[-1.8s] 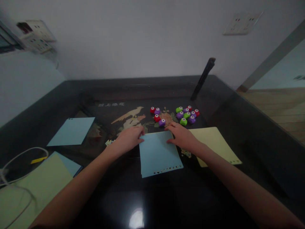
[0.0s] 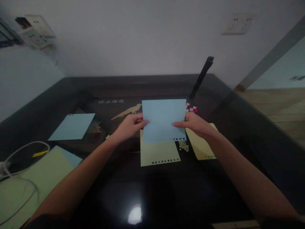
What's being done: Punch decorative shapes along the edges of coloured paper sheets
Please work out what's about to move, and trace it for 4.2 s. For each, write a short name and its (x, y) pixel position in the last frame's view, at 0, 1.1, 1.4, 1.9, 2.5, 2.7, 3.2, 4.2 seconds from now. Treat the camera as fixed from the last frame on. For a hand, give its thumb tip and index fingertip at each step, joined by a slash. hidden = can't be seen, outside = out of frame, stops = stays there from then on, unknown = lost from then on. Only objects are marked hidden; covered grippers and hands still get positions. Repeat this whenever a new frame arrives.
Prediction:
light blue paper sheet with punched edge: (164, 121) (203, 121) (205, 120) (212, 114) (214, 112) (213, 113) stops
small purple craft punch: (161, 119) (161, 119) (165, 116) (180, 125) (182, 127) stops
left hand: (149, 122)/(149, 125) (163, 121)/(161, 117) (168, 120)/(166, 116) (185, 129)/(184, 123) (186, 130)/(184, 127) (186, 129)/(184, 128) stops
right hand: (172, 126)/(172, 124) (206, 127)/(206, 127) (208, 126)/(208, 128) (212, 124)/(212, 125) (212, 125)/(214, 127) (212, 125)/(214, 129) (212, 125)/(212, 127) (211, 126)/(212, 130)

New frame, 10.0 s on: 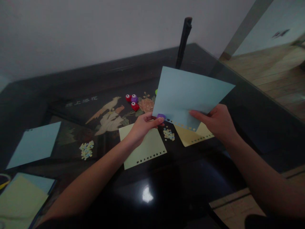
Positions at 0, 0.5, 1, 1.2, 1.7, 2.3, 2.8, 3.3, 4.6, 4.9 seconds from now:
light blue paper sheet with punched edge: (187, 97) (187, 97) (187, 97) (187, 97) (187, 97) (187, 97) (189, 97) (202, 112) (205, 112) (210, 109)
small purple craft punch: (161, 117) (161, 117) (161, 117) (161, 117) (161, 117) (161, 117) (161, 118) (169, 129) (168, 134) (167, 135)
left hand: (165, 119)/(163, 119) (164, 119)/(163, 119) (164, 119)/(163, 118) (164, 119)/(163, 118) (164, 118)/(163, 119) (164, 119)/(163, 118) (165, 119)/(162, 120) (175, 131)/(172, 129) (172, 141)/(171, 132) (169, 142)/(170, 128)
right hand: (190, 113)/(191, 113) (190, 113)/(191, 114) (190, 112)/(192, 115) (190, 113)/(192, 115) (190, 113)/(192, 115) (190, 113)/(191, 114) (191, 113)/(194, 114) (201, 127)/(203, 129) (204, 127)/(204, 126) (207, 126)/(208, 124)

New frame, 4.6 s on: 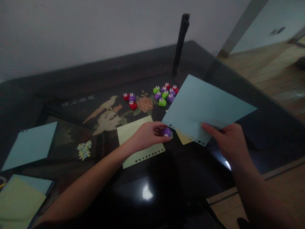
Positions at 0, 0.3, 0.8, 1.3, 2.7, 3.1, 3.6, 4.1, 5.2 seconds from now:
light blue paper sheet with punched edge: (203, 110) (208, 107) (220, 104) (221, 106) (193, 119) (195, 111) (195, 119) (192, 122) (192, 122)
small purple craft punch: (166, 132) (165, 134) (161, 120) (152, 101) hidden (153, 96) stops
left hand: (170, 139)/(169, 131) (167, 141)/(168, 127) (162, 119)/(166, 116) (153, 105)/(155, 101) (172, 98)/(176, 93) (170, 96)/(171, 92) (171, 110)/(173, 109) stops
right hand: (201, 125)/(202, 124) (204, 124)/(205, 122) (213, 120)/(214, 118) (214, 119)/(214, 120) (199, 128)/(198, 122) (213, 118)/(215, 106) (210, 123)/(208, 113) (207, 124)/(203, 117) (206, 124)/(203, 120)

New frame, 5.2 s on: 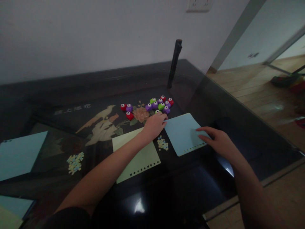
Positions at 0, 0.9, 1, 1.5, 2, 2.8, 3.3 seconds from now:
left hand: (166, 122)/(167, 121) (166, 124)/(167, 122) (163, 125)/(165, 122) (119, 140)/(118, 134) (122, 145)/(121, 136) (118, 139)/(118, 135) (116, 137)/(116, 135)
right hand: (199, 135)/(196, 131) (199, 134)/(195, 128) (199, 132)/(196, 127) (152, 138)/(148, 133) (145, 137)/(139, 128) (143, 130)/(143, 128) (140, 126)/(142, 125)

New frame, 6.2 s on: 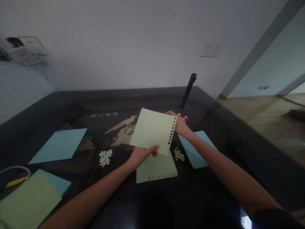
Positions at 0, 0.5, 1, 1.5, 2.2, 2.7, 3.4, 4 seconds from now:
small purple craft punch: hidden (188, 143) (185, 148) (183, 149) (181, 151) stops
pale green paper sheet with punched edge: (153, 130) (162, 129) (162, 131) (162, 132) (163, 134) stops
left hand: (158, 146)/(154, 153) (167, 143)/(166, 148) (167, 147)/(167, 158) (168, 147)/(168, 159) (170, 151)/(169, 162) stops
right hand: (165, 121)/(164, 118) (187, 147)/(184, 137) (186, 147)/(182, 142) (184, 147)/(180, 144) (180, 153)/(179, 146) stops

